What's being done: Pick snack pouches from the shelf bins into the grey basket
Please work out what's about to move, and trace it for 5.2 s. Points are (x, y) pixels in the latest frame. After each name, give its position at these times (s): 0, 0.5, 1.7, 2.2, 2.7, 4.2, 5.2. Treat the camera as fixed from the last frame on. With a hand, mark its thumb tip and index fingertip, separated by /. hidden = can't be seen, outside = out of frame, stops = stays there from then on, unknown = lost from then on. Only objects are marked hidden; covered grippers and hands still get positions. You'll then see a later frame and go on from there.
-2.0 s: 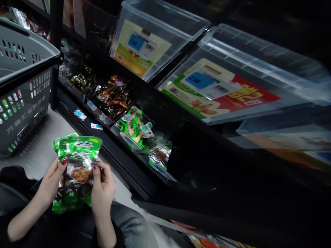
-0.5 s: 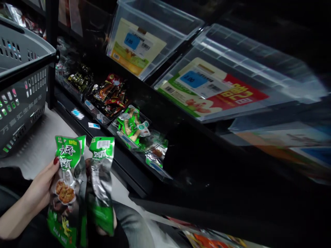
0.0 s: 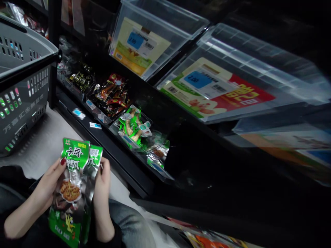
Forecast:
bunch of green and silver foil snack pouches: (73, 189) (77, 176) (68, 182) (85, 188) (79, 188) (74, 167) (68, 172)
left hand: (68, 158)/(73, 154) (67, 159)/(68, 156) (71, 161)/(52, 139) (72, 168)/(73, 160) (76, 169)/(76, 153) (61, 152)/(55, 148) (67, 159)/(60, 152)

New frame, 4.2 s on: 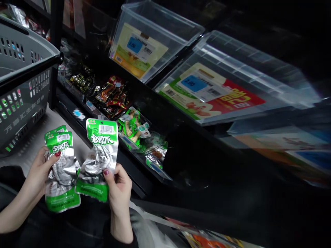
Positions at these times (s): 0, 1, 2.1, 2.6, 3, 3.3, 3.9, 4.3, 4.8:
bunch of green and silver foil snack pouches: (75, 167) (69, 172) (71, 175) (71, 172) (77, 170) (66, 164) (72, 176) (71, 175) (74, 170)
left hand: (62, 153)/(56, 148) (68, 160)/(61, 152) (67, 156)/(62, 143) (66, 159)/(66, 152) unknown
right hand: (106, 168)/(113, 182) (79, 177)/(83, 169) (93, 166)/(89, 172) (77, 171)/(79, 177) (98, 165)/(96, 163) (107, 174)/(104, 173) (85, 170)/(86, 165) (84, 171)/(85, 163) (94, 168)/(90, 164)

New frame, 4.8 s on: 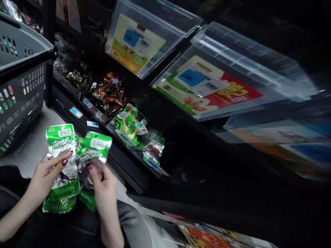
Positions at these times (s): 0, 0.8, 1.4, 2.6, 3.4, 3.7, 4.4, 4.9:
bunch of green and silver foil snack pouches: (70, 169) (71, 157) (75, 176) (70, 167) (75, 165) (67, 151) (73, 166) (66, 169)
left hand: (66, 159)/(71, 153) (75, 175)/(78, 159) (60, 159)/(68, 154) (69, 164)/(43, 137) (71, 162)/(72, 161) (68, 160)/(70, 156) (65, 160)/(66, 159) (64, 161)/(64, 157)
right hand: (90, 166)/(87, 162) (70, 183)/(76, 160) (90, 168)/(91, 168) (72, 169)/(74, 152) (96, 160)/(91, 159) (70, 184)/(70, 161) (102, 164)/(97, 161) (97, 173)/(96, 161)

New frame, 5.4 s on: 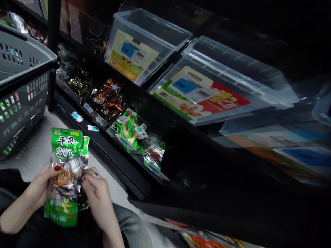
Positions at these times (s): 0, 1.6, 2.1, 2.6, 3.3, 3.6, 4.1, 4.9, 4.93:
bunch of green and silver foil snack pouches: (66, 176) hidden outside hidden hidden hidden hidden hidden hidden
clear green-edged chicken foot pouch: hidden hidden hidden (136, 125) (130, 119) (112, 127) (68, 185) (76, 175) (76, 175)

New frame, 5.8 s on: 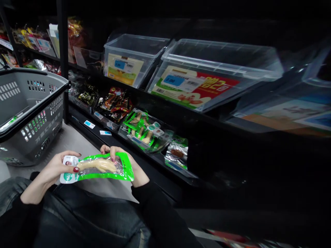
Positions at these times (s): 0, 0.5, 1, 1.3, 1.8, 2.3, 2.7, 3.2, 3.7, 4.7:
clear green-edged chicken foot pouch: (97, 167) (85, 181) (81, 173) (56, 181) (78, 185) (82, 180) (77, 174) (81, 177) (78, 178) (83, 185)
clear green-edged chicken foot pouch: hidden hidden hidden hidden hidden (147, 134) (149, 132) (101, 163) (97, 166) (108, 170)
left hand: (80, 173)/(82, 158) (75, 154)/(72, 149) (86, 162)/(87, 160) (69, 154)/(69, 160) (84, 166)/(85, 160) (90, 167)/(79, 148) (85, 162)/(89, 163) (92, 171)/(93, 166) (96, 177)/(95, 173) (95, 176)/(96, 181)
right hand: (111, 157)/(114, 160) (86, 186)/(82, 177) (80, 174)/(80, 170) (106, 143)/(104, 148) (152, 127)/(149, 127) (140, 131)/(144, 130) (150, 131)/(151, 125) (101, 161)/(102, 150) (98, 165)/(98, 153) (110, 155)/(116, 150)

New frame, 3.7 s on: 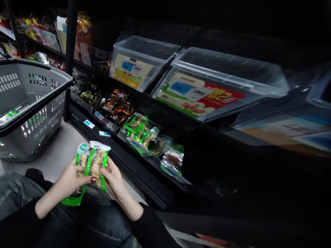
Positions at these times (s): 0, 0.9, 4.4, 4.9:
clear green-edged chicken foot pouch: (77, 178) (82, 185) (81, 176) (79, 201)
clear green-edged chicken foot pouch: (97, 167) (108, 172) hidden hidden
clear green-edged chicken foot pouch: hidden hidden (124, 144) (93, 169)
left hand: (95, 178)/(94, 174) (95, 177)/(95, 182) (90, 166)/(93, 168) (99, 182)/(100, 181)
right hand: (99, 166)/(99, 154) (112, 157)/(117, 153) (139, 147)/(137, 145) (104, 165)/(105, 161)

